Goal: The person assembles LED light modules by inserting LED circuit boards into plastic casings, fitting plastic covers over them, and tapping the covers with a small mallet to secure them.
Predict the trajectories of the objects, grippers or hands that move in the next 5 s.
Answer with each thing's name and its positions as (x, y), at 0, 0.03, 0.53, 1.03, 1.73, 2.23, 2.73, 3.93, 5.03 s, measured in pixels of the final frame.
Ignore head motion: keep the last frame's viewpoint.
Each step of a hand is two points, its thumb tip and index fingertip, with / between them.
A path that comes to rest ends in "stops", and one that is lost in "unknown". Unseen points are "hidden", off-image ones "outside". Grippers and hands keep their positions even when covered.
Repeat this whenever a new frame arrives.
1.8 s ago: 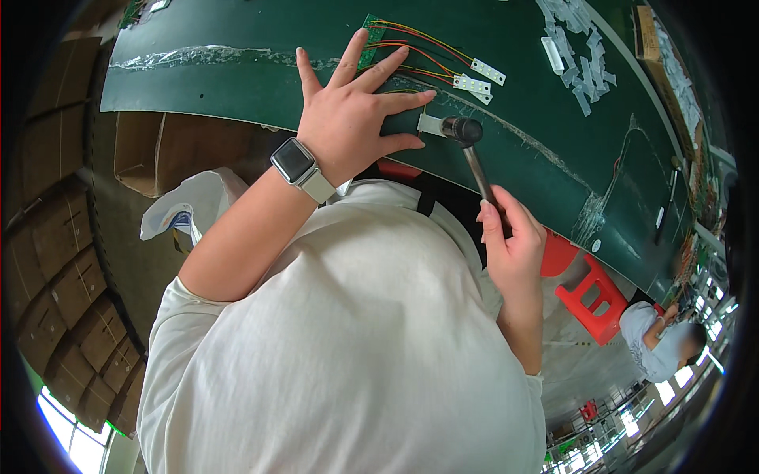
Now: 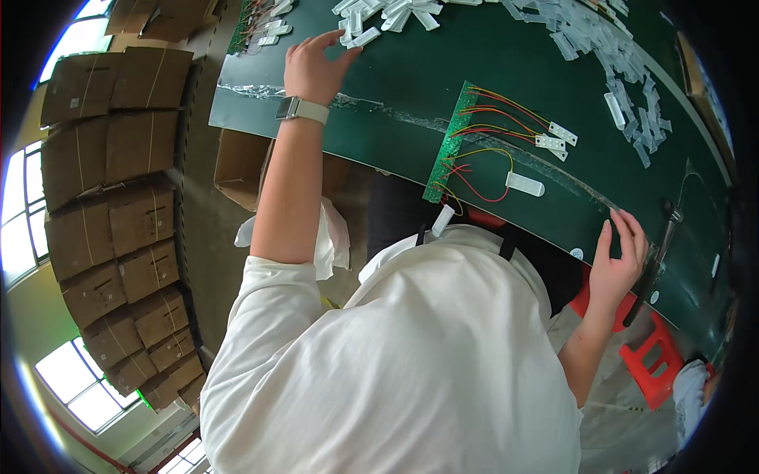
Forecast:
green circuit strip with wires: (449, 142) (449, 142) (449, 142) (449, 142) (454, 115) (456, 95) (452, 93) (444, 123) (451, 111)
clear plastic casing: (363, 38) (365, 37) (341, 38) (542, 219) (566, 219) (539, 168) (528, 170) stops
white LED board: (550, 142) (550, 142) (550, 142) (550, 142) (540, 134) (524, 168) (532, 165) (526, 171) (527, 172)
left hand: (352, 48)/(337, 34) (357, 47)/(341, 35) (344, 40)/(338, 38) (523, 221)/(531, 203) (499, 119)/(499, 114) (482, 146)/(482, 142) (490, 146)/(491, 144) (499, 198)/(504, 178) (497, 170)/(501, 159)
right hand: (612, 222)/(617, 208) (611, 224)/(615, 210) (602, 243)/(607, 228) (532, 235)/(542, 213) (568, 224)/(574, 211) (551, 170)/(554, 164) (538, 187)/(537, 168) (536, 190)/(532, 176) (537, 195)/(531, 178)

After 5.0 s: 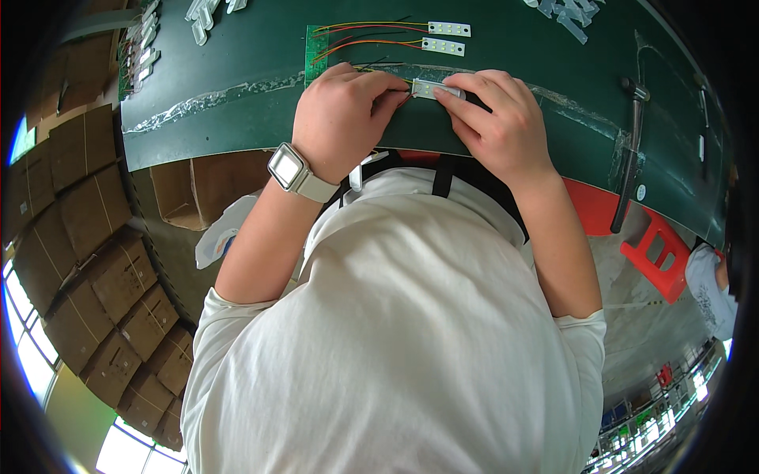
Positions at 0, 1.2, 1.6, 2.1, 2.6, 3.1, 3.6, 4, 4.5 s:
green circuit strip with wires: (315, 59) (329, 44) (329, 41) (329, 35) (333, 40) stops
translucent plastic cover: hidden hidden hidden hidden (583, 27) (583, 27) (583, 27) (573, 20) (562, 32)
left hand: (397, 100)/(397, 86) (401, 105)/(411, 75) stops
right hand: (458, 111)/(441, 94) (455, 108)/(436, 96) (455, 108)/(435, 94) (455, 105)/(435, 92) (432, 148)/(414, 124) (404, 430)/(383, 425) (569, 42)/(580, 30) (564, 31)/(572, 26) (572, 34)/(568, 28)

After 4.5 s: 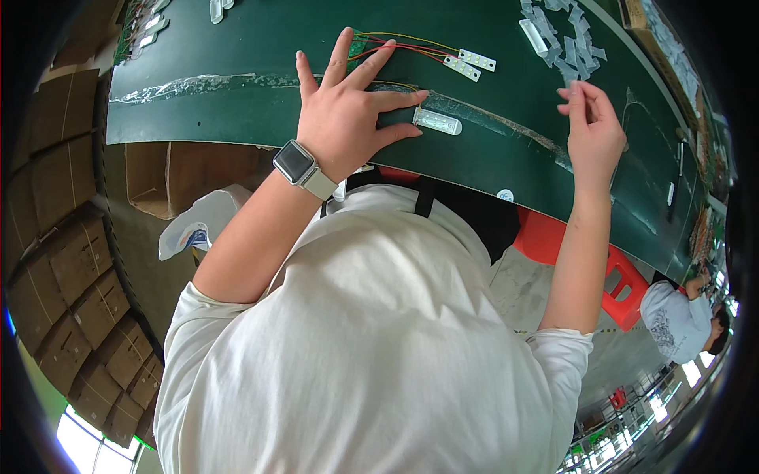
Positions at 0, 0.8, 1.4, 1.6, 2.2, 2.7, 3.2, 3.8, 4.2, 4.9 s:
small mallet: (603, 194) (603, 194) (603, 194) (603, 194) (603, 194) (595, 203) (472, 165) (555, 171) (609, 196) (606, 206)
translucent plastic cover: (569, 90) (499, 141) (436, 120) (436, 121) (443, 122) stops
right hand: (571, 87)/(568, 79) (493, 147)/(500, 129) (434, 129)/(438, 109) (432, 130)/(438, 109) (562, 155)/(585, 143) (594, 188)/(593, 181) (477, 182)/(483, 159) (542, 188)/(552, 173) (601, 196)/(612, 192) (523, 42)/(532, 32)

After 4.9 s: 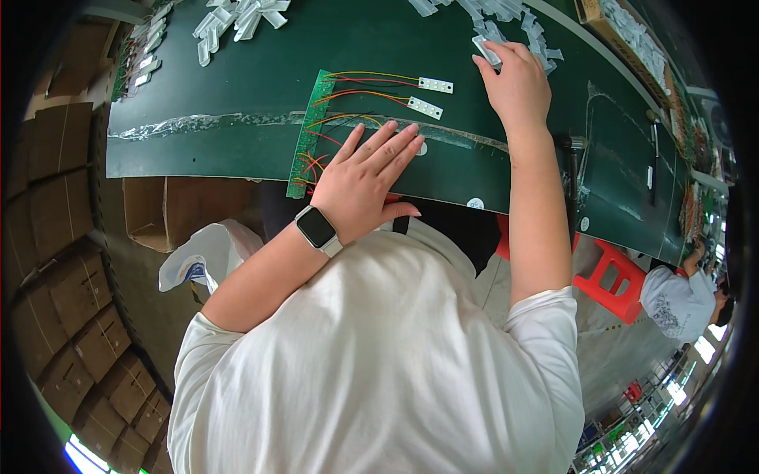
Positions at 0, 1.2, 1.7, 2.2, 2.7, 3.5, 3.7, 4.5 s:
green circuit strip with wires: (310, 134) (309, 122) (318, 87) (320, 86) (322, 82) (317, 85) (318, 101) (317, 95)
clear plastic casing: (487, 51) (418, 143) (414, 141) (414, 140) (410, 137) (411, 140) (406, 143) (405, 146)
white LED board: (425, 108) (405, 120) (402, 146) (413, 139) (408, 136) (409, 140) (405, 144) (404, 147)
left hand: (413, 213)/(421, 137) (328, 103)/(327, 99) (345, 117)/(344, 115) (347, 122)/(346, 118) (366, 131)/(366, 126) (367, 139)/(351, 138) (360, 154)/(346, 152) (367, 145)/(376, 130)
right hand: (481, 58)/(488, 47) (425, 156)/(434, 150) (422, 152)/(425, 135) (414, 154)/(410, 135) (414, 149)/(410, 133) (424, 157)/(405, 142) (419, 155)/(401, 145) (418, 154)/(401, 146)

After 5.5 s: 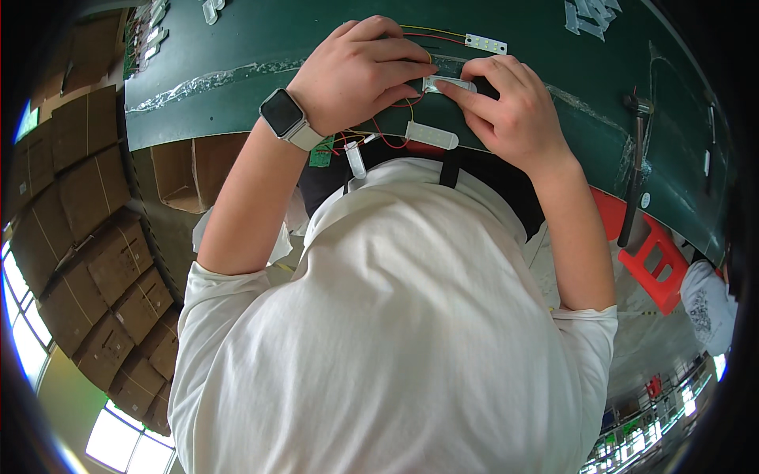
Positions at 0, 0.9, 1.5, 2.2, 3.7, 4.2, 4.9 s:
green circuit strip with wires: (323, 152) (343, 26) (347, 32) (351, 39) stops
translucent plastic cover: hidden hidden hidden hidden (562, 30) (535, 51) (548, 86)
left hand: (408, 91)/(428, 68) (423, 96)/(431, 64) stops
right hand: (465, 99)/(443, 87) (468, 100)/(443, 86) (469, 99)/(444, 85) (471, 98)/(448, 84) (563, 41)/(563, 29) (529, 53)/(533, 28) (538, 95)/(540, 81)

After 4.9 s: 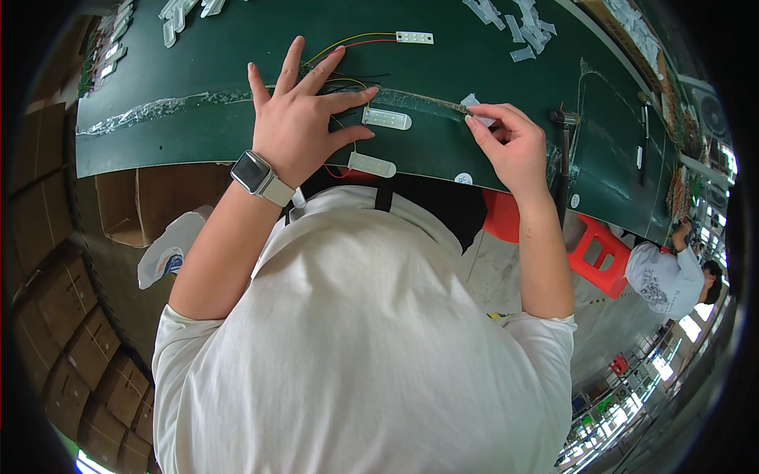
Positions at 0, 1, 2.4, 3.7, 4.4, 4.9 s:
small mallet: (563, 172) (563, 172) (562, 163) (452, 153) (569, 163) (562, 164)
translucent plastic cover: (478, 110) (410, 119) (389, 117) stops
right hand: (469, 119)/(471, 106) (401, 128)/(405, 110) (537, 124)/(544, 127) (445, 163)/(451, 150) (561, 165)/(569, 164) (546, 130)/(554, 124)

